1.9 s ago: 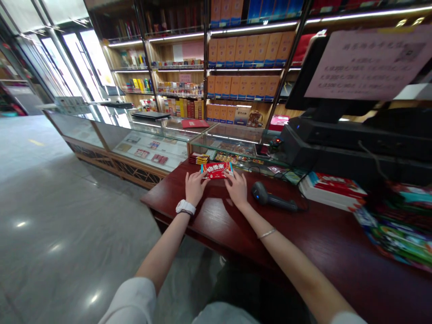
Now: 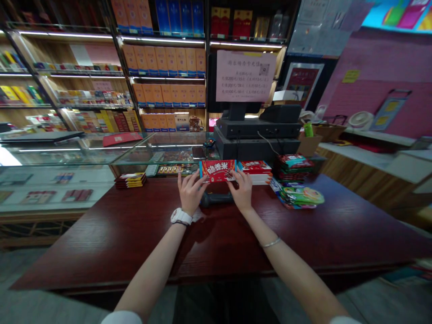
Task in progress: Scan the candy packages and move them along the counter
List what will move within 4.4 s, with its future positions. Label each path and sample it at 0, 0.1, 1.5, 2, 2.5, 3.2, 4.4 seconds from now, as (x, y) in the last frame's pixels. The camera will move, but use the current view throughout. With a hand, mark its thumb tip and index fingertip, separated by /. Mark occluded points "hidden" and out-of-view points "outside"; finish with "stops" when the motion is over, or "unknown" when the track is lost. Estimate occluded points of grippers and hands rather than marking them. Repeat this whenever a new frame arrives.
red candy package with blue ends: (219, 170) (220, 170) (220, 177) (225, 179) (212, 183) (209, 178) (215, 178)
left hand: (207, 183)/(207, 177) (208, 182)/(207, 173) (208, 189)/(209, 172) (208, 189)/(204, 167) (205, 187)/(203, 168) (201, 184)/(198, 167) (205, 189)/(205, 171)
right hand: (230, 180)/(231, 171) (231, 180)/(233, 170) (214, 189)/(204, 183) (219, 187)/(214, 182) (214, 193)/(215, 190) (217, 190)/(218, 183) (225, 186)/(224, 175)

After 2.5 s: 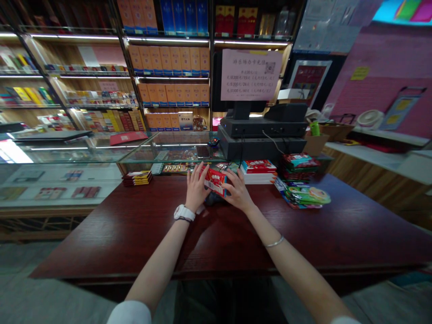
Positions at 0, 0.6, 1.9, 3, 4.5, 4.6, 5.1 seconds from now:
red candy package with blue ends: (218, 181) (214, 176) (220, 176) (219, 176) (203, 171) (202, 171) (198, 170)
black handheld barcode scanner: (215, 199) (215, 199) (215, 199) (215, 199) (213, 197) (213, 197) (216, 185)
left hand: (210, 185)/(209, 166) (206, 182)/(203, 165) (210, 186)/(211, 169) (209, 187)/(212, 175) (200, 183)/(200, 175) (200, 183)/(199, 175) (197, 182)/(195, 174)
right hand: (219, 191)/(220, 188) (222, 188)/(223, 181) (230, 184)/(229, 173) (228, 186)/(229, 178) (217, 203)/(212, 189) (217, 203)/(212, 189) (222, 193)/(216, 179)

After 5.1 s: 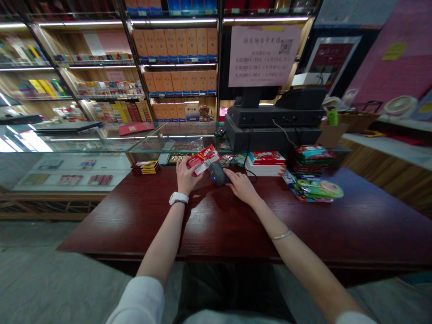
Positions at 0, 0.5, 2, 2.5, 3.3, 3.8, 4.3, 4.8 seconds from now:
red candy package with blue ends: (203, 160) (203, 160) (203, 158) (206, 158) (223, 165) (230, 170) (233, 171) (238, 171)
black handheld barcode scanner: (221, 176) (232, 165) (220, 183) (219, 189) (225, 188) stops
left hand: (202, 172)/(200, 164) (202, 173)/(201, 164) (202, 171)/(200, 163) (204, 170)/(203, 162) (219, 180)/(221, 171) (224, 184)/(227, 177) (225, 183)/(223, 167) (225, 184)/(224, 168)
right hand: (227, 183)/(222, 170) (235, 174)/(233, 165) (224, 192)/(218, 173) (222, 197)/(215, 179) (227, 182)/(220, 166) (232, 183)/(222, 166) (234, 179)/(226, 164) (227, 181)/(243, 161)

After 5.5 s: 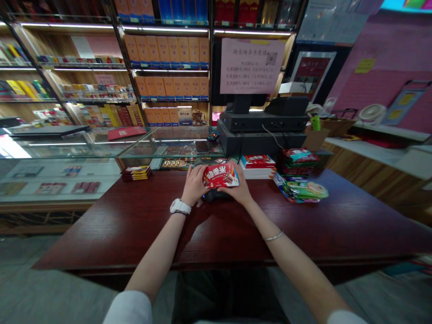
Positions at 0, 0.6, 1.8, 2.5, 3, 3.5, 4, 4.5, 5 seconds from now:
red candy package with blue ends: (220, 176) (219, 174) (237, 181) (227, 182) (229, 178) (248, 162) (259, 160) stops
left hand: (213, 184)/(208, 166) (209, 180)/(206, 163) (243, 186)/(241, 180) (233, 188)/(225, 186) (228, 186)/(225, 184) (240, 173)/(240, 165) (255, 166)/(253, 161) (255, 169)/(255, 160) (258, 180)/(259, 166)
right hand: (217, 189)/(232, 163) (223, 184)/(224, 168) (247, 178)/(242, 176) (239, 183)/(237, 175) (242, 181)/(241, 177) (261, 169)/(260, 164) (272, 169)/(274, 162) (269, 171)/(270, 161) (267, 174)/(263, 164)

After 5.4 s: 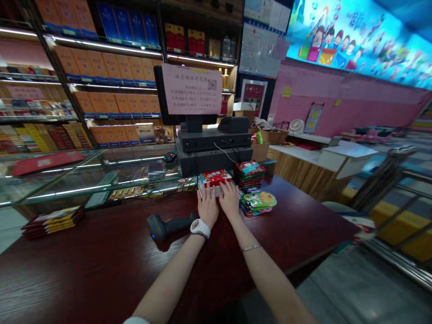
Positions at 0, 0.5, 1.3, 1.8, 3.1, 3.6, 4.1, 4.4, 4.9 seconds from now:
stack of maroon and yellow candy packs: (54, 223) (54, 223) (54, 223) (56, 226) (54, 236) (65, 260) (73, 262) stops
maroon and yellow candy pack: (53, 216) (53, 216) (53, 216) (54, 217) (54, 227) (66, 248) (74, 249) (74, 249) (77, 248)
left hand: (215, 200)/(214, 186) (197, 206)/(198, 189) (88, 238)/(91, 223) (32, 248)/(33, 237) (33, 258)/(14, 239) (61, 288)/(47, 266) (81, 292)/(63, 272) (78, 293)/(62, 274) (65, 275)/(49, 259)
right hand: (224, 193)/(220, 183) (210, 196)/(208, 184) (110, 239)/(102, 220) (72, 248)/(75, 223) (61, 255)/(66, 231) (79, 287)/(86, 257) (83, 292)/(93, 259) (91, 280)/(96, 255) (90, 260)/(95, 237)

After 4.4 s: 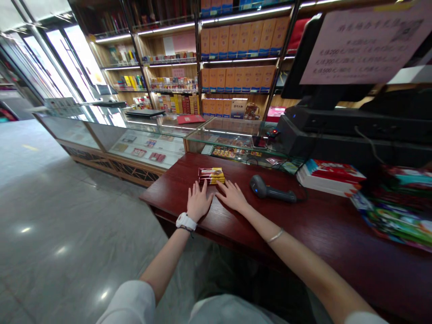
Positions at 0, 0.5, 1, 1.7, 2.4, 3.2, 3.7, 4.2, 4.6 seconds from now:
maroon and yellow candy pack: (211, 171) (211, 172) (212, 169) (250, 160) (280, 167) (281, 171) (284, 178) (279, 180) (276, 182)
left hand: (211, 195)/(205, 181) (207, 182)/(201, 170) (207, 181)/(204, 170) (240, 169)/(240, 162) (263, 172)/(264, 160) (263, 175)/(265, 161) (273, 182)/(282, 175) (275, 189)/(278, 184) (271, 187)/(274, 186)
right hand: (217, 193)/(217, 181) (215, 182)/(217, 171) (217, 183)/(219, 170) (261, 171)/(261, 162) (286, 177)/(303, 163) (284, 184)/(298, 166) (285, 185)/(286, 166) (277, 186)/(277, 166) (277, 187)/(272, 169)

